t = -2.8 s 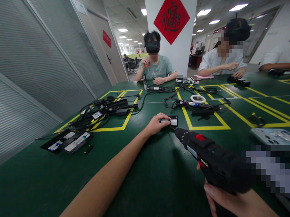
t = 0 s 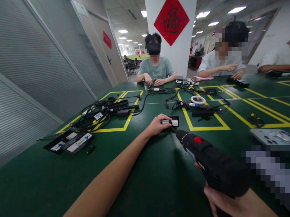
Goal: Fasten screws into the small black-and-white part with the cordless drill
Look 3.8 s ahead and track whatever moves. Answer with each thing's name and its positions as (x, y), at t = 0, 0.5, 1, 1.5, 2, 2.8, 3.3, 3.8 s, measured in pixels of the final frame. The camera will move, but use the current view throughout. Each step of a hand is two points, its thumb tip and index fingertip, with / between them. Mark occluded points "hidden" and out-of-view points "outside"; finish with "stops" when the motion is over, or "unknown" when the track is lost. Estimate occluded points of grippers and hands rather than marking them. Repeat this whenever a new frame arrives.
black and red cordless drill: (214, 163) (201, 172) (187, 182) stops
left hand: (171, 126)/(172, 121) (172, 128)/(173, 118) (171, 129)/(173, 121) (170, 127)/(172, 118) (154, 127)/(154, 126) (104, 160)/(105, 155) (174, 139)/(174, 138) (170, 127)/(173, 116)

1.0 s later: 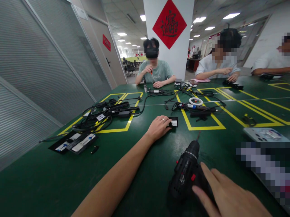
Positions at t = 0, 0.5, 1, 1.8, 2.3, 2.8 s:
left hand: (171, 128)/(173, 121) (170, 126)/(172, 118) (154, 126)/(155, 126) (109, 158)/(109, 154) (174, 137)/(173, 136) (170, 127)/(172, 116)
right hand: (195, 177)/(196, 160) (174, 124)/(174, 118) (174, 125)/(174, 121) (165, 129)/(165, 127) (163, 127)/(159, 128) (174, 123)/(173, 122)

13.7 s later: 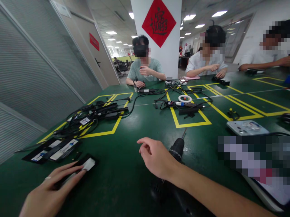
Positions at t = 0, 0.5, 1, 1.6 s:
black and red cordless drill: (169, 172) (169, 172) (170, 172) (202, 140)
right hand: (143, 147)/(136, 142) (182, 197)/(173, 164) (184, 197)/(177, 160) (195, 151)/(191, 160)

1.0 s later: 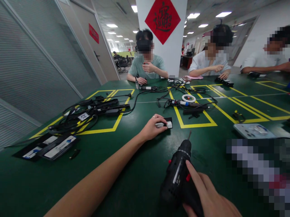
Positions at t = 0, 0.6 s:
black and red cordless drill: (179, 176) (221, 143)
right hand: (194, 202)/(186, 163) (209, 155)/(205, 164)

